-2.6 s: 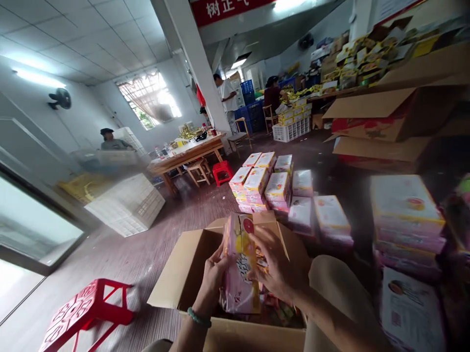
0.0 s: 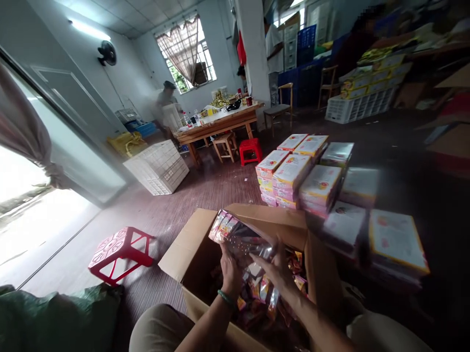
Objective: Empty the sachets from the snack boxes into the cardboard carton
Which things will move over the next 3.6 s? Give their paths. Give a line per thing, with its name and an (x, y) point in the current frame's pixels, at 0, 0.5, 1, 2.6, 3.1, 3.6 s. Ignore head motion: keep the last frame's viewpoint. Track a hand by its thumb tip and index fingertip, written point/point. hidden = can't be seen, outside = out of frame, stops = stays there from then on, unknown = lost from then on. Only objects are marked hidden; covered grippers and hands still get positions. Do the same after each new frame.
pink and yellow grapefruit snack box: (241, 238) (256, 232) (253, 233) hidden hidden hidden
right hand: (255, 249)/(271, 227) (271, 243)/(273, 219) (270, 241)/(272, 218) outside outside outside

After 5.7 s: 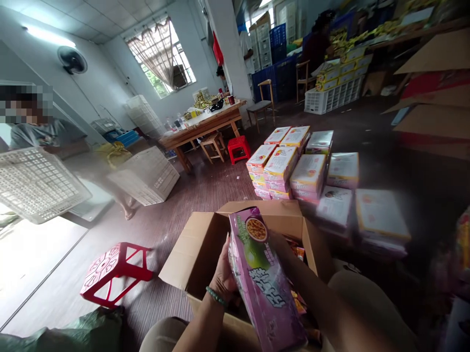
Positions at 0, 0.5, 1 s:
purple passion fruit snack box: (263, 277) (247, 257) (236, 244)

